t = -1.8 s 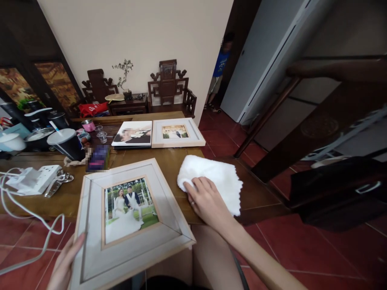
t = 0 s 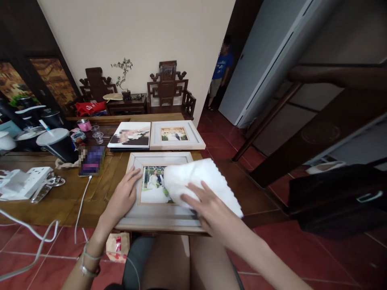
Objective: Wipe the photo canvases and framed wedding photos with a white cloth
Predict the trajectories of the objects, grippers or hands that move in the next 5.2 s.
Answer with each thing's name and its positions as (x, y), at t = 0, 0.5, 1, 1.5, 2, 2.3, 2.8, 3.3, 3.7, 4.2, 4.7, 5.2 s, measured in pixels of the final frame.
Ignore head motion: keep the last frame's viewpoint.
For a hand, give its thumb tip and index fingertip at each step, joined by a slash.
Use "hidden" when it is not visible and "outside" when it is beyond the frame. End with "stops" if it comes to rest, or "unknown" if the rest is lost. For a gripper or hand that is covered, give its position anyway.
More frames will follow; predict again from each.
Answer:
white cloth: (200, 185) (167, 148) (199, 156) (207, 185) (207, 187) (201, 211) (203, 206) (198, 156) (215, 205) (192, 156) (204, 218) (184, 156)
left hand: (133, 186)/(144, 175) (139, 181)/(142, 171) (136, 182)/(142, 172) (137, 179)/(142, 171) (138, 178)/(142, 170) (139, 179)/(143, 171) stops
right hand: (209, 214)/(179, 200) (170, 163)/(147, 162) (201, 170)/(183, 170) (207, 203)/(183, 193) (205, 213)/(181, 201) (194, 243)/(166, 227) (193, 236)/(172, 225) (195, 168)/(182, 163) (206, 233)/(186, 220) (186, 169)/(176, 160) (201, 254)/(173, 242) (180, 171)/(166, 162)

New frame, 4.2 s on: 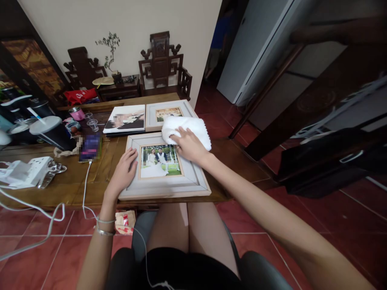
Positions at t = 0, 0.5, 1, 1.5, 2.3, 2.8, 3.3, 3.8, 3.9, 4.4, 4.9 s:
white cloth: (186, 134) (197, 185) (178, 135) (184, 180) (188, 165) (177, 142) (188, 172) (171, 134) (170, 132) (177, 180) (161, 138)
right hand: (181, 147)/(171, 140) (195, 214)/(170, 207) (175, 149)/(162, 142) (191, 204)/(168, 205) (190, 192)/(168, 187) (179, 158)/(160, 152) (190, 200)/(164, 196) (173, 152)/(155, 147) (172, 149)/(155, 145) (178, 205)/(156, 204) (156, 156)/(145, 154)

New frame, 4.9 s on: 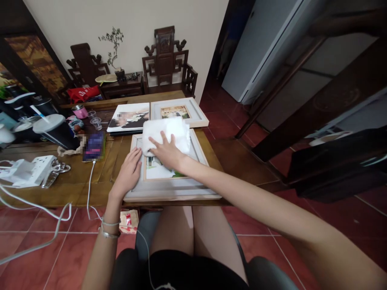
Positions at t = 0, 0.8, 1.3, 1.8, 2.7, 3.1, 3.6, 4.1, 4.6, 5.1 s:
white cloth: (166, 138) (162, 140) (193, 173) (165, 174) (155, 134) (202, 131) (213, 170) (201, 147) (200, 153) (206, 177)
left hand: (141, 161)/(144, 151) (138, 156)/(140, 144) (143, 160)/(145, 152) stops
right hand: (161, 156)/(150, 154) (151, 155)/(143, 155) (189, 206)/(171, 198) (154, 200)/(145, 196) (159, 148)/(144, 148) (196, 144)/(182, 144) (227, 188)/(195, 187) (200, 167)/(183, 164) (196, 167)/(180, 163) (202, 200)/(181, 194)

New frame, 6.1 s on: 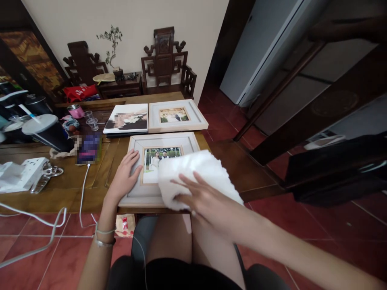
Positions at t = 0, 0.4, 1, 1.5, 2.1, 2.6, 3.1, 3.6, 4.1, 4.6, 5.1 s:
white cloth: (195, 179) (186, 151) (193, 192) (179, 136) (169, 172) (160, 169) (190, 187) (208, 189) (175, 129) (192, 135) (203, 179)
left hand: (142, 165)/(143, 154) (142, 166)/(143, 155) (142, 165)/(143, 154) (141, 165)/(143, 155) (138, 161)/(141, 150) (129, 158)/(135, 147) (138, 160)/(143, 155) (140, 163)/(143, 155) stops
right hand: (195, 208)/(172, 204) (181, 167)/(166, 163) (191, 221)/(165, 219) (174, 152)/(159, 149) (168, 191)/(148, 190) (154, 192)/(139, 192) (186, 215)/(165, 215) (199, 215)/(177, 207) (170, 148)/(152, 147) (186, 149)/(175, 147) (221, 200)/(193, 203)

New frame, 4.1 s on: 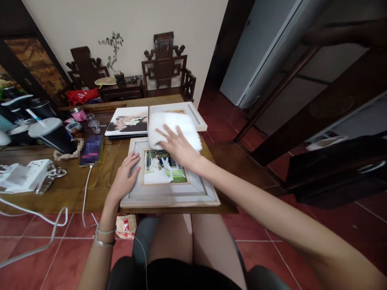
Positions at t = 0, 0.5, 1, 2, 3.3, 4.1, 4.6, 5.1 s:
white cloth: (174, 131) (191, 136) (202, 179) (198, 160) (193, 182) (193, 151) (178, 151) (175, 136)
right hand: (169, 149)/(152, 149) (186, 150)/(174, 148) (219, 199)/(192, 202) (196, 180)/(177, 173) (185, 209)/(174, 208) (189, 172)/(175, 170) (175, 167)/(160, 168) (173, 149)/(165, 151)

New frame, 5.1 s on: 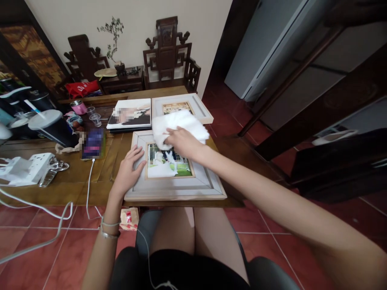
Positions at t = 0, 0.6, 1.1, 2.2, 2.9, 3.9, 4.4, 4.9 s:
white cloth: (179, 129) (177, 130) (201, 124) (206, 142) (201, 139) (173, 181) (227, 176) (172, 175)
right hand: (177, 142)/(169, 145) (171, 143)/(159, 147) (194, 139)/(182, 140) (202, 162)/(188, 162) (193, 154)/(181, 149) (161, 207)/(149, 203) (223, 204)/(201, 203) (163, 201)/(153, 199)

